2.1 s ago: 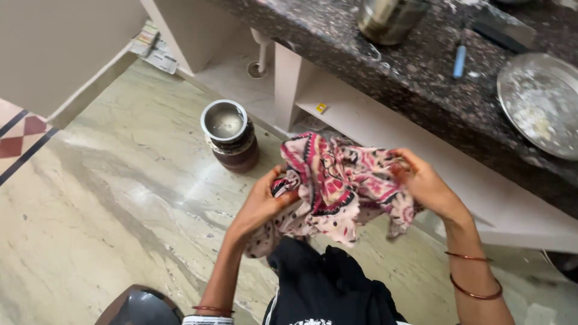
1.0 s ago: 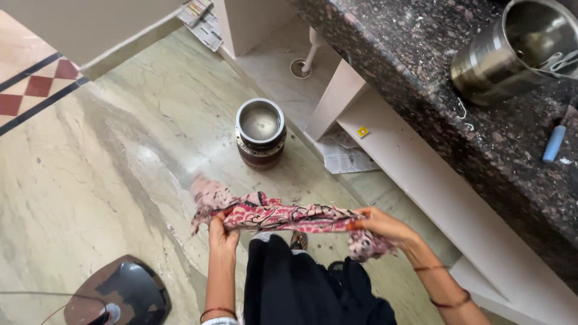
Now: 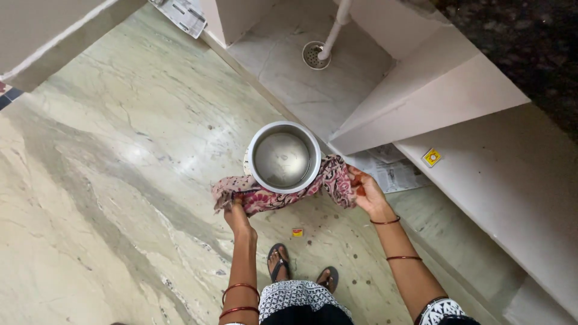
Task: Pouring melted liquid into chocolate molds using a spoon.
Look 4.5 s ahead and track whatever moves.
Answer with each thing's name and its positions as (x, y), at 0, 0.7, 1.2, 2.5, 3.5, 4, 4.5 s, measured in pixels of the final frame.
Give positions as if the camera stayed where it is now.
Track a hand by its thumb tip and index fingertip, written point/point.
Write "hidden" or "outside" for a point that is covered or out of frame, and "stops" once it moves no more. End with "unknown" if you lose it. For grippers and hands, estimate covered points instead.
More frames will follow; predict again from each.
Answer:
pink patterned cloth: (282, 197) (281, 195) (281, 200) (285, 200) (286, 201) (287, 203) (302, 218)
wide-rimmed steel pot of melted liquid: (284, 157) (284, 157) (284, 157) (284, 157) (284, 157) (285, 163) (300, 172)
left hand: (239, 198)/(236, 192) (245, 176)/(229, 176) (237, 188)/(238, 185) (254, 172)/(251, 167) (256, 174)/(254, 168) (257, 179)/(249, 166) (268, 192)/(257, 176)
right hand: (351, 179)/(348, 170) (318, 161)/(325, 150) (332, 165)/(331, 159) (328, 160)/(336, 158) (318, 162)/(326, 157) (315, 167)/(322, 161) (334, 179)/(341, 171)

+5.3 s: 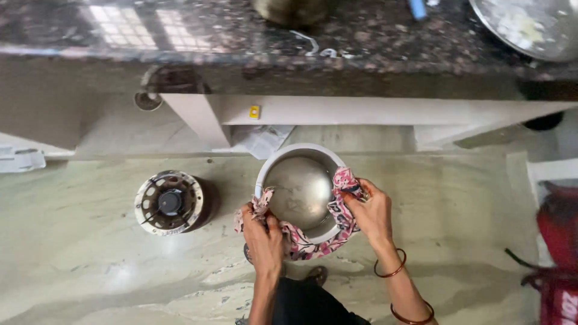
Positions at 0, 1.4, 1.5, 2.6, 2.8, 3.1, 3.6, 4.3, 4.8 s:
pink patterned cloth: (305, 246) outside outside outside outside outside outside outside outside
wide-rimmed steel pot of melted liquid: (303, 192) outside outside outside outside outside outside outside outside
left hand: (268, 217)/(254, 204) outside outside outside outside outside outside outside outside
right hand: (343, 194)/(348, 183) outside outside outside outside outside outside outside outside

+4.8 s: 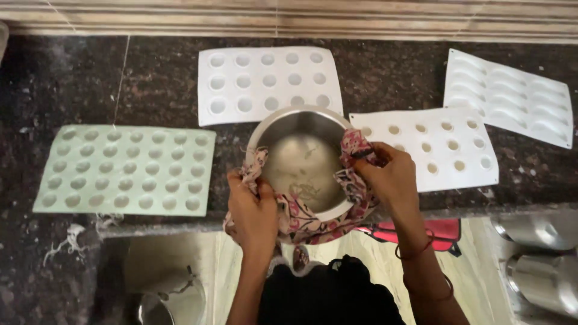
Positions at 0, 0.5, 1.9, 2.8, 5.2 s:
pink patterned cloth: (312, 228) (302, 212) (318, 232) outside hidden
wide-rimmed steel pot of melted liquid: (303, 162) (299, 150) (302, 144) stops
left hand: (263, 183)/(248, 169) (255, 163)/(244, 149) (246, 227)/(243, 216) outside unknown
right hand: (357, 160)/(360, 149) (346, 150)/(352, 142) (380, 204)/(373, 191) outside unknown

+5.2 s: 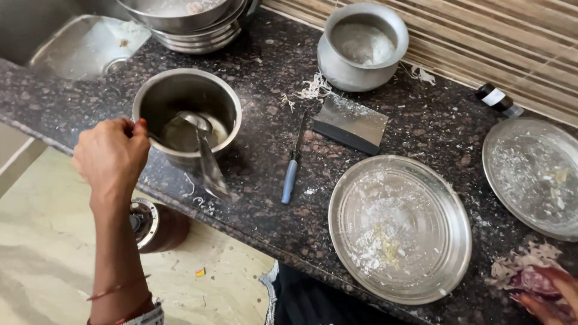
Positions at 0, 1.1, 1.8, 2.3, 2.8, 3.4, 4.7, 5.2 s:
small round-bowled steel ladle spoon: (163, 141) (162, 130) (241, 101) outside outside hidden outside outside
steel serving spoon with wide handle: (207, 155) (217, 129) (220, 128) hidden hidden hidden hidden hidden
left hand: (142, 122)/(133, 127) (155, 117)/(147, 130) (167, 155)/(188, 176) outside outside outside outside outside

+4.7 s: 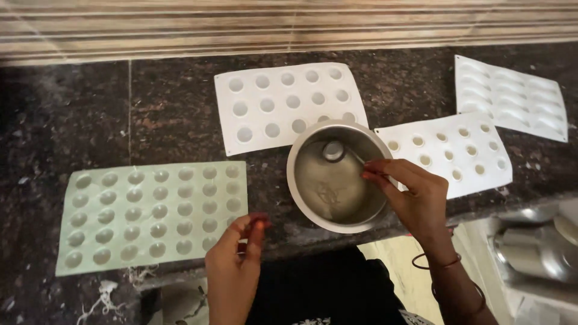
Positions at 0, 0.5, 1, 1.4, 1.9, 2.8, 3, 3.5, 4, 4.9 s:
small round-bowled steel ladle spoon: (352, 156) (355, 164) (394, 140) (412, 141) (431, 146) (568, 130) outside (571, 104) (572, 110) (566, 123)
left hand: (261, 226)/(262, 218) (259, 216)/(262, 209) (268, 236)/(270, 223) (299, 264)/(304, 253) (437, 307)/(443, 287) (482, 274)/(483, 269) (481, 245)/(477, 234) (456, 223)/(452, 220) (471, 224)/(467, 213) (476, 227)/(471, 206)
right hand: (370, 176)/(371, 163) (374, 175)/(378, 165) (415, 124)/(422, 118) (433, 119)/(437, 112) (451, 122)/(453, 117) outside outside outside outside outside

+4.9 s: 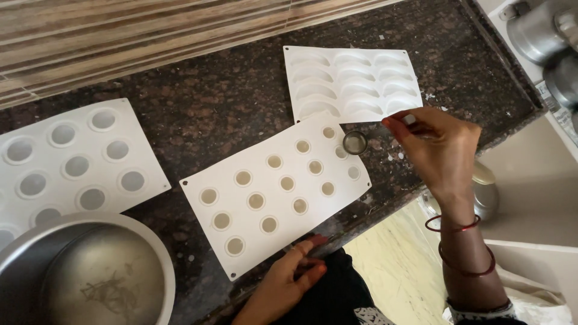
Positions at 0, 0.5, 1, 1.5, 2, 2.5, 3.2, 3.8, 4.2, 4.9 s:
small round-bowled steel ladle spoon: (379, 132) (374, 144) (368, 148) (365, 153) (360, 154) (433, 150) (309, 240) outside (148, 320) (134, 268)
left hand: (323, 272)/(323, 240) (324, 269)/(324, 241) (325, 270)/(322, 241) (324, 273)/(322, 244) (305, 282)/(305, 259) (259, 296)/(267, 279) (241, 291)/(249, 276) (243, 282)/(249, 275) (242, 283)/(247, 277) (239, 283)/(243, 275)
right hand: (391, 121)/(397, 116) (374, 136)/(379, 128) (368, 147)/(371, 138) (359, 161)/(365, 152) (357, 167)/(362, 160) (479, 137)/(478, 134) (354, 223)/(365, 215) outside outside/(136, 317) (106, 239)/(114, 228)

